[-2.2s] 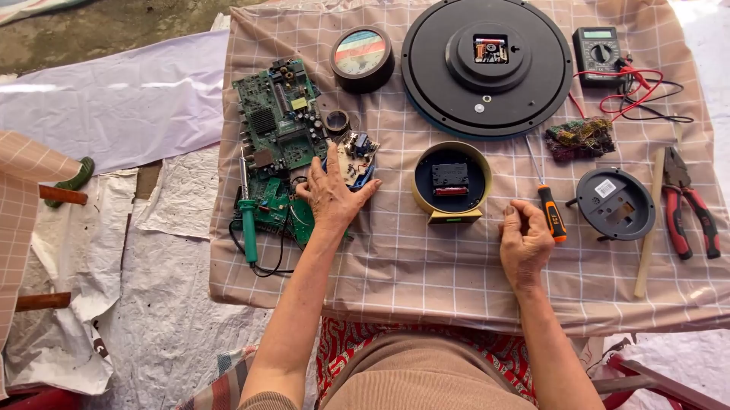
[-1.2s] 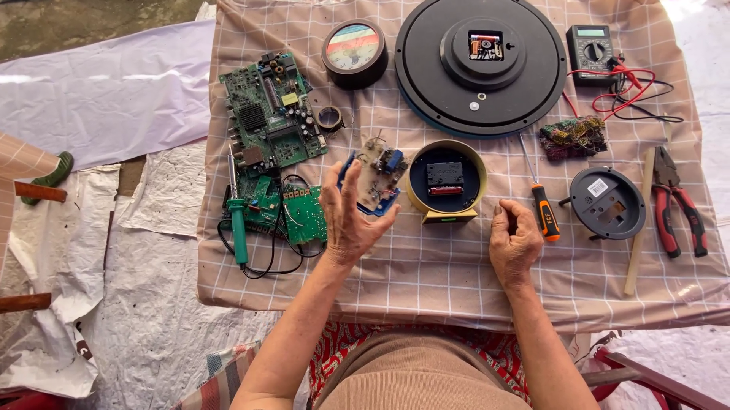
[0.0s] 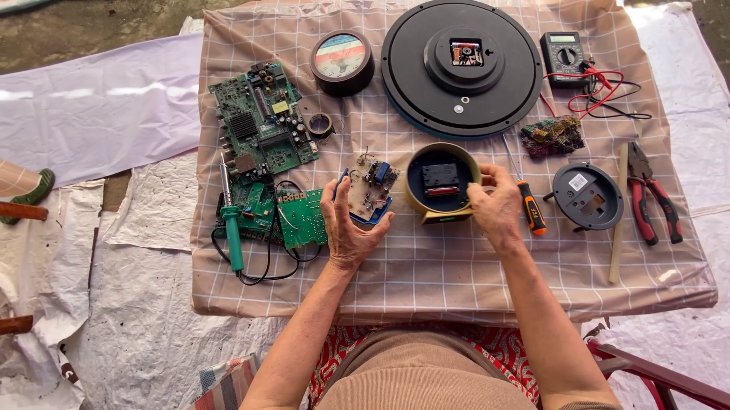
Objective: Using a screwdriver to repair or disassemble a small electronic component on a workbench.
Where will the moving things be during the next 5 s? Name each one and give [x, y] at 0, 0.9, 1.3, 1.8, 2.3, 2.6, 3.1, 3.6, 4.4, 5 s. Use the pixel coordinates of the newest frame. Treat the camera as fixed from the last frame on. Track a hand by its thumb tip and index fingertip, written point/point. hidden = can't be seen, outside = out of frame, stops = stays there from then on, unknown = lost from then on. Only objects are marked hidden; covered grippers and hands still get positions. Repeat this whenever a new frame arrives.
tan circuit board in blue casing: [370, 189] [377, 194] [390, 185] [409, 177] [410, 170] [405, 169] [399, 178] stops
small yellow round clock: [443, 182] [488, 178] stops
orange and black screwdriver: [525, 190] [525, 190] [525, 190] [525, 190] [525, 190] [525, 190] [529, 210] [553, 211] [450, 241] [442, 239]
left hand: [391, 214]/[348, 181] [397, 220]/[364, 191] [399, 223]/[360, 186] [397, 170]/[393, 159] [383, 154]/[393, 145] [387, 161]/[394, 152] [378, 159]/[386, 146] [379, 161]/[391, 145] [376, 161]/[391, 146] [372, 160]/[388, 145]
right hand: [468, 184]/[474, 168] [389, 193]/[397, 167] [402, 187]/[407, 175] [422, 182]/[429, 176] [422, 181]/[427, 171] [417, 186]/[421, 168] [529, 234]/[547, 221] [572, 230]/[587, 225] [464, 252]/[479, 232] [445, 263]/[460, 238]

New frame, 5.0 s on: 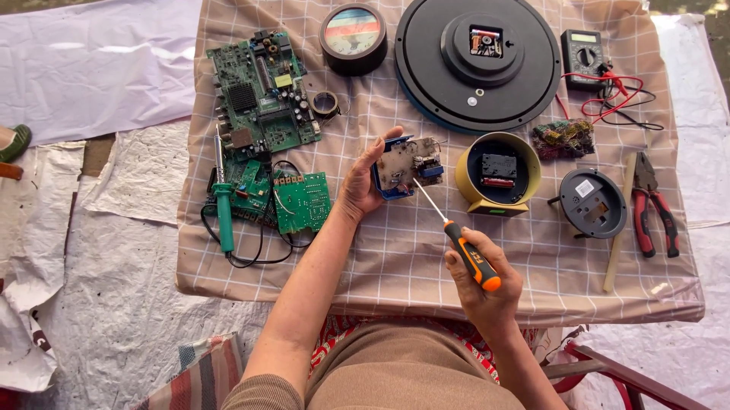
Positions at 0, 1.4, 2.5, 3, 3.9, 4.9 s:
orange and black screwdriver: [454, 232] [440, 224] [439, 215] [439, 212] [426, 211] [416, 223]
left hand: [381, 143]/[398, 128] [386, 145]/[401, 130] [386, 144]/[406, 136] [381, 140]/[406, 134] [379, 138]/[406, 135] [357, 130]/[404, 136]
right hand: [449, 256]/[467, 232] [430, 250]/[444, 232] [426, 242]/[437, 222] [427, 241]/[440, 220] [415, 240]/[426, 219] [411, 251]/[419, 231]

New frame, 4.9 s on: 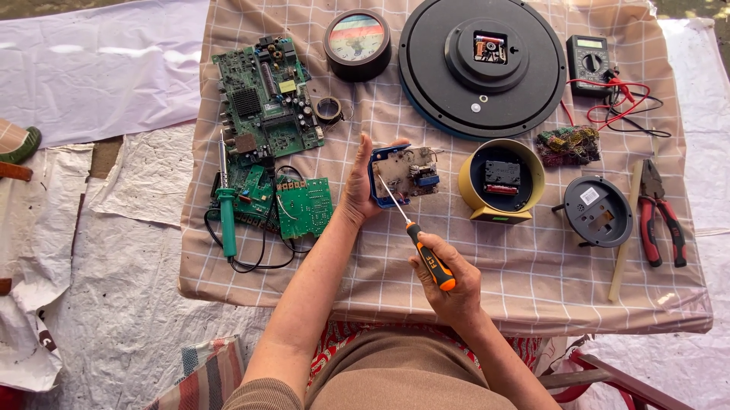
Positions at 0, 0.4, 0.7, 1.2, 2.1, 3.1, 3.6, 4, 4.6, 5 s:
orange and black screwdriver: [415, 232] [414, 236] [412, 231] [409, 237] [415, 243] [425, 246] [424, 248] [436, 238] [444, 241] [456, 246]
left hand: [359, 136]/[406, 142] [359, 136]/[406, 143] [359, 136]/[406, 142] [360, 135]/[407, 141] [360, 135]/[406, 141] [367, 138]/[406, 143] [374, 141]/[405, 141] stops
right hand: [411, 259]/[420, 238] [410, 262]/[419, 241] [411, 259]/[418, 239] [405, 264]/[412, 244] [410, 270]/[418, 248] [422, 279]/[435, 254] [422, 281]/[435, 256] [433, 267]/[447, 244] [437, 269]/[453, 246] [452, 273]/[466, 253]

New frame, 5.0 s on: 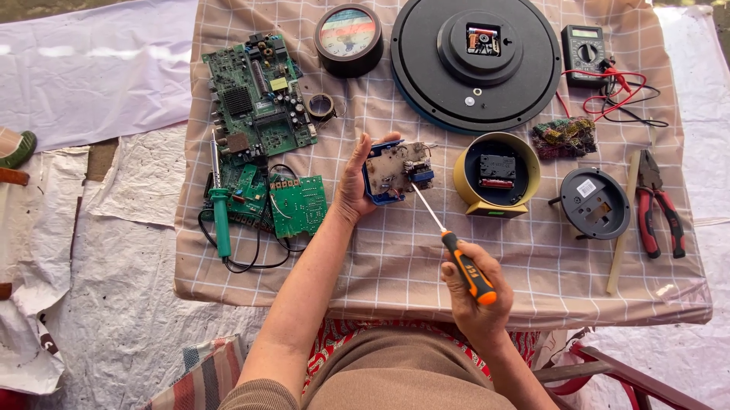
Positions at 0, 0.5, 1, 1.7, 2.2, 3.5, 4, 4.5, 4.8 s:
orange and black screwdriver: [451, 241] [456, 236] [454, 241] [451, 242] [451, 241] [454, 239] [467, 239] [477, 243] [476, 239]
right hand: [447, 269]/[461, 249] [453, 262]/[467, 242] [452, 266]/[464, 245] [447, 265]/[461, 246] [447, 267]/[461, 246] [449, 265]/[465, 246] [465, 263]/[478, 244] [479, 265]/[492, 249] [475, 263]/[490, 247]

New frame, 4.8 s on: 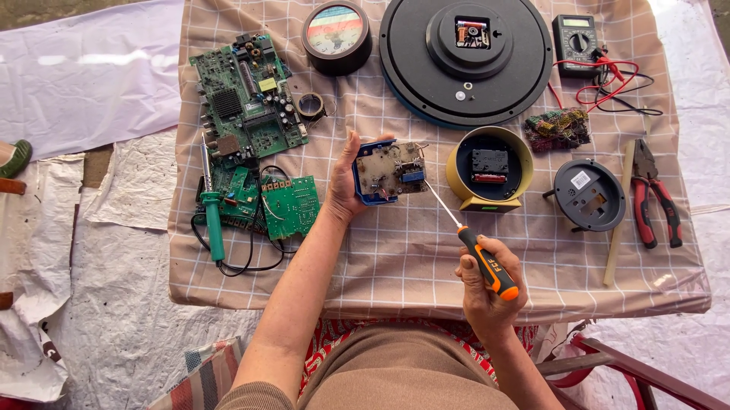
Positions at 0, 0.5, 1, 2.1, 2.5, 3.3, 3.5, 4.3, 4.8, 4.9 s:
orange and black screwdriver: [468, 236] [469, 231] [463, 228] [472, 227] [470, 220] [461, 219] [458, 217] [454, 213] stops
left hand: [353, 134]/[392, 137] [352, 134]/[391, 138] [352, 134]/[392, 140] [359, 140]/[399, 143] [361, 143]/[400, 144] stops
right hand: [468, 260]/[483, 243] [466, 260]/[483, 238] [459, 256]/[476, 235] [472, 249]/[486, 231] [468, 242]/[482, 223] [459, 240]/[474, 220] [456, 238]/[471, 217] [451, 234]/[466, 214] stops

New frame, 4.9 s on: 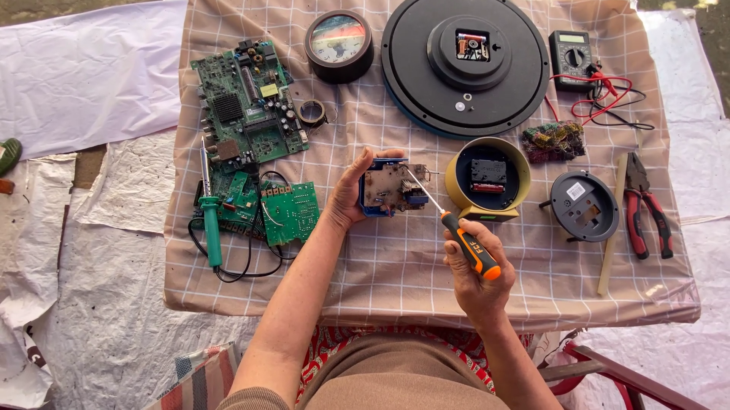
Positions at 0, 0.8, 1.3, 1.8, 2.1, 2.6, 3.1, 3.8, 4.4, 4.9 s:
orange and black screwdriver: [451, 222] [478, 218] [477, 217] [478, 215] [480, 215] [474, 214] [465, 218] [443, 216] [475, 236] [436, 242]
right hand: [447, 244]/[463, 222] [482, 237]/[493, 219] [484, 233]/[492, 216] [485, 232]/[493, 215] [489, 230]/[497, 213] [481, 230]/[490, 213] [471, 236]/[482, 219] [444, 237]/[457, 215] [483, 256]/[494, 239] [432, 268]/[446, 248]

